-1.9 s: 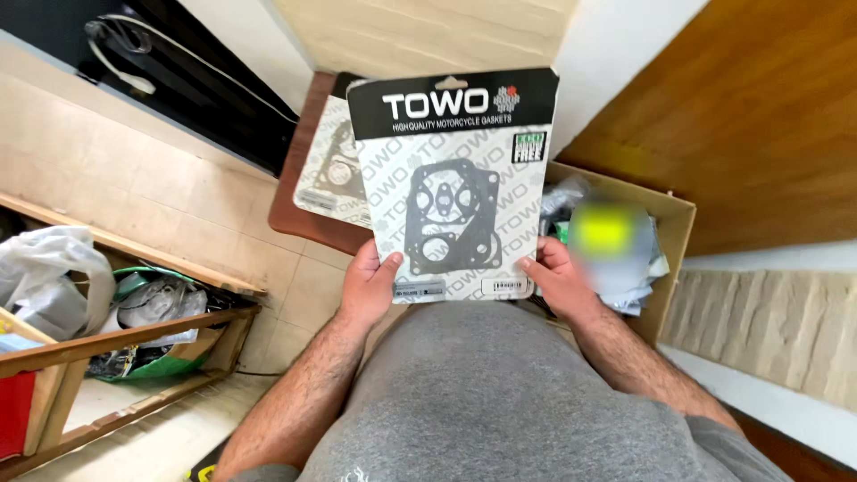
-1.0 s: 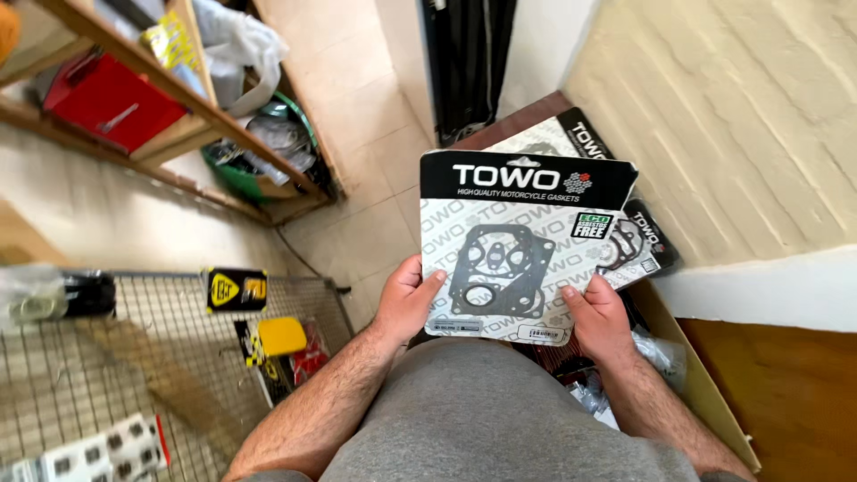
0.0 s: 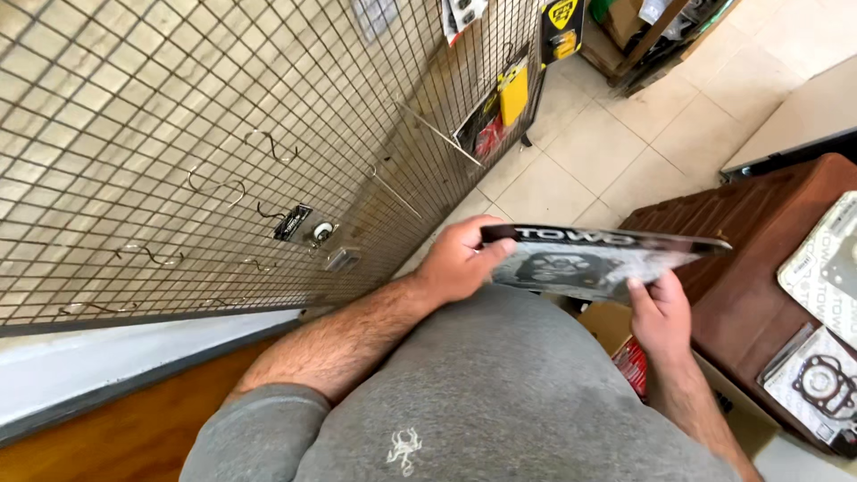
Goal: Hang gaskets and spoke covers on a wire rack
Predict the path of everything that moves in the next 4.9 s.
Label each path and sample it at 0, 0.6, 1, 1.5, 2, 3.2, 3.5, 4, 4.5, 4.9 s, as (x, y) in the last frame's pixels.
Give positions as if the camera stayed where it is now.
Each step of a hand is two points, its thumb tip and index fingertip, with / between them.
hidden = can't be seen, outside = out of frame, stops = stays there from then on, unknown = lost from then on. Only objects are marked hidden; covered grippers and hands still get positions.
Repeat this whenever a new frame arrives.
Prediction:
large TOWO gasket pack: (589, 261) (465, 278) (447, 260) (441, 258) (396, 208) (387, 190) stops
large TOWO gasket pack: (830, 268) (830, 268) (830, 268) (830, 268) (830, 268) (830, 268) (830, 268) (848, 286) outside (589, 263)
left hand: (512, 240)/(513, 233) (409, 273)/(413, 268) (392, 259)/(394, 255) (387, 252)/(386, 251) (349, 221)/(348, 222) (471, 272)/(478, 269) (526, 276)/(533, 274) (535, 277)/(538, 277) (540, 262)/(546, 272) (559, 255)/(573, 239)
right hand: (635, 282)/(637, 262) (521, 254)/(521, 257) (476, 210)/(477, 214) (465, 203)/(466, 210) (412, 159)/(416, 164) (610, 342)/(614, 334) (725, 339)/(738, 336) (782, 265)/(810, 264) outside (616, 391)/(624, 382)

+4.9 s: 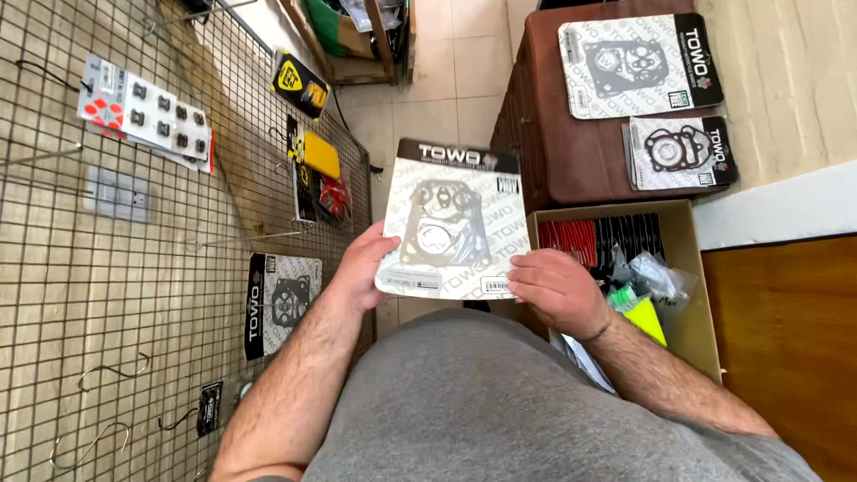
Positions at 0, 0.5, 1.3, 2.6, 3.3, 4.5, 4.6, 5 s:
large TOWO gasket pack: (451, 221) (470, 223) (366, 308) (288, 300) (266, 291) (279, 303) stops
left hand: (399, 242)/(404, 222) (406, 281)/(406, 259) (306, 355)/(318, 358) (264, 344)/(277, 349) (265, 281)/(270, 274) (290, 295)/(290, 294) (294, 294)/(293, 292) (374, 298)/(375, 290)
right hand: (509, 296)/(507, 285) (531, 238)/(528, 230) (381, 277)/(379, 265) (427, 318)/(420, 301) (503, 299)/(501, 284) (500, 304)/(500, 287) (499, 302)/(499, 285) (538, 188)/(545, 176)

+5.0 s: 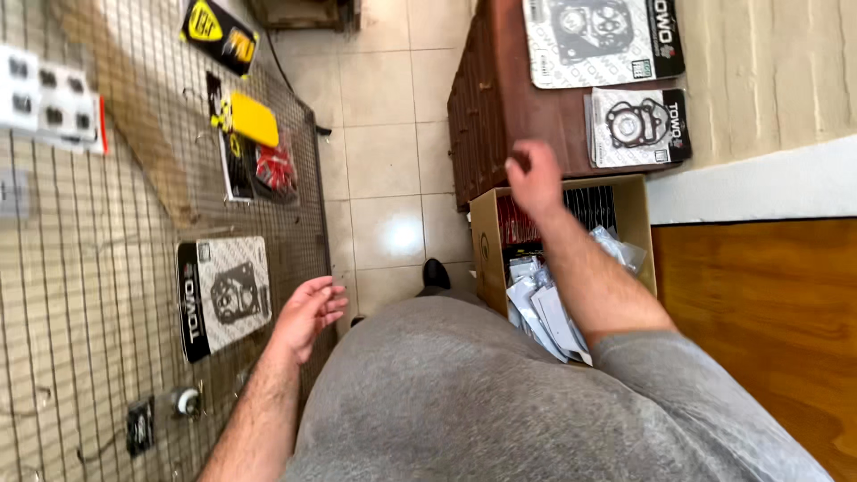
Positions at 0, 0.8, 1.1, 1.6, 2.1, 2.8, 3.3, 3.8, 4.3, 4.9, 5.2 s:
large TOWO gasket pack: (600, 33) (573, 38) (569, 39) (485, 181) (450, 174) (351, 279) (302, 285) (281, 293) (225, 283) (222, 294) (222, 294)
left hand: (328, 290)/(330, 279) (382, 244)/(387, 238) (386, 231)/(395, 225) (431, 208)/(431, 189) (385, 245)/(380, 220) (279, 335)/(279, 325) (256, 334)/(256, 325) (232, 342)/(230, 336) (206, 337)/(204, 340) (325, 278)/(333, 273) (363, 262)/(370, 258)
right hand: (506, 164)/(514, 150) (539, 91)/(543, 82) (586, 100)/(581, 94) (523, 266)/(520, 257) (516, 215)/(509, 215) (398, 262)/(396, 238) (403, 296)/(399, 283) (416, 300)/(411, 287) (418, 296)/(414, 283) (492, 207)/(497, 191) (523, 101)/(556, 68)

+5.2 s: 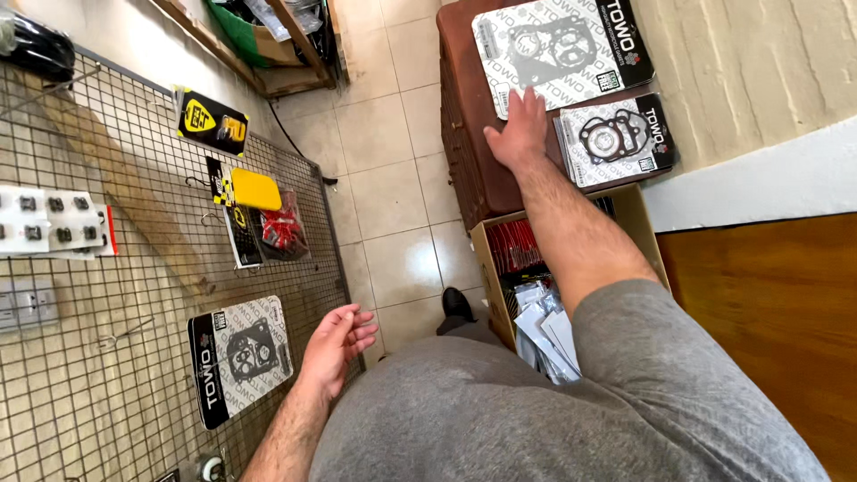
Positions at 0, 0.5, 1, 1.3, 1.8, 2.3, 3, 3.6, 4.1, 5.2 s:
large TOWO gasket pack: (560, 51) (509, 65) (443, 197) (416, 211) (409, 245) (358, 316) (314, 334) (241, 355) stops
large TOWO gasket pack: hidden (564, 43) (564, 43) (564, 43) (564, 43) (564, 43) (564, 43) (564, 43) (564, 43) (427, 180)
left hand: (349, 314)/(357, 308) (350, 304)/(358, 300) (324, 250)/(380, 254) (370, 277)/(369, 258) (321, 319)/(318, 304) (281, 383)/(281, 374) (260, 394)/(263, 389) (223, 412)/(233, 412) (291, 365)/(290, 359) (311, 270)/(356, 261)
right hand: (485, 130)/(514, 93) (490, 136)/(494, 129) (498, 246)/(486, 240) (478, 308)/(479, 289) (449, 264)/(441, 257) (388, 308)/(383, 282) (415, 323)/(413, 312) (431, 311)/(429, 299) (460, 228)/(461, 216) (475, 229)/(450, 225)

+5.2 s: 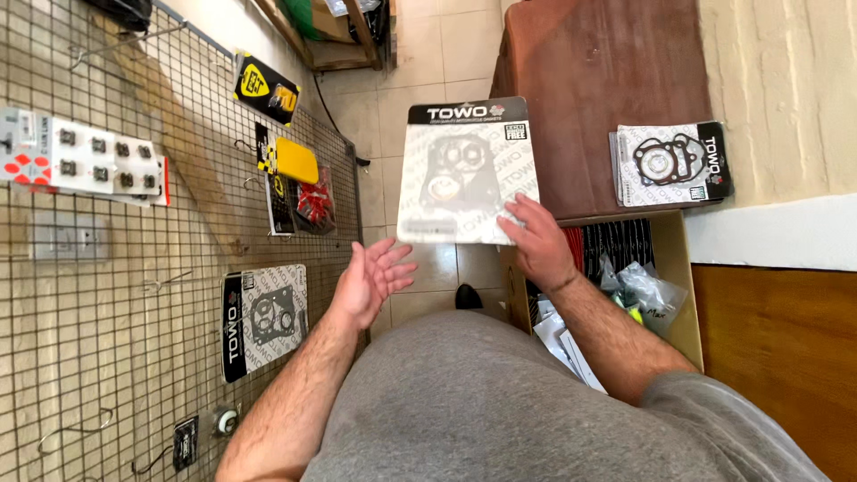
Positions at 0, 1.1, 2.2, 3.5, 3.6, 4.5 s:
large TOWO gasket pack: (467, 171) (416, 282) (302, 307) (256, 315) stops
left hand: (354, 241)/(395, 240) (303, 338)/(303, 330) (245, 363)/(246, 359) (364, 282)/(367, 274) (378, 277)/(382, 271) (377, 274)/(384, 270)
right hand: (518, 226)/(494, 218) (424, 280)/(420, 277) (437, 316)/(435, 302) (615, 221)/(638, 208) (622, 206)/(656, 194) (630, 194)/(648, 205)

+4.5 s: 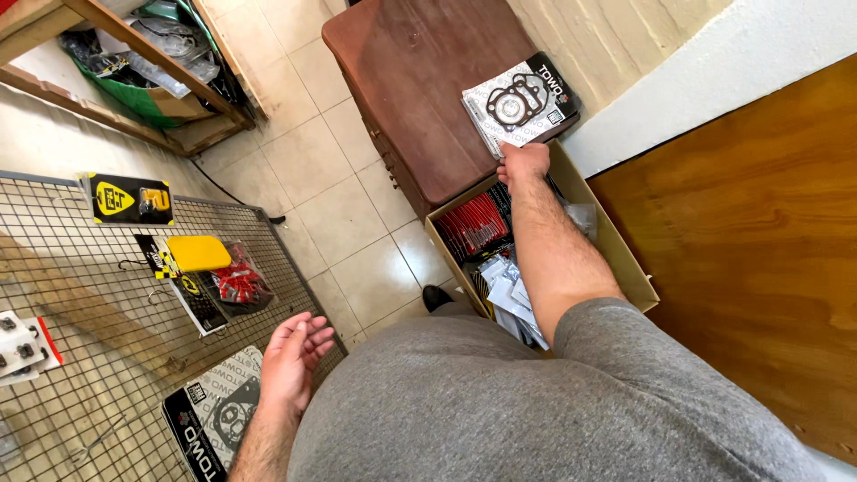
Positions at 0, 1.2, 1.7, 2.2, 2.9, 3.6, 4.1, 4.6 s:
small TOWO gasket pack: (520, 103) (343, 291) (294, 356) (274, 371) (222, 435) stops
left hand: (303, 325)/(308, 318) (266, 340)/(269, 339) (252, 419)/(255, 409) (242, 428)/(245, 422) (220, 451)/(261, 423) (233, 428)/(235, 425) (230, 431)/(232, 426) (226, 427)/(229, 423)
right hand: (500, 144)/(521, 146) (377, 288)/(372, 290) (373, 319)/(365, 310) (382, 324)/(375, 317) (389, 327)/(382, 317) (402, 326)/(398, 315) (406, 326)/(401, 316) (427, 317)/(423, 307)

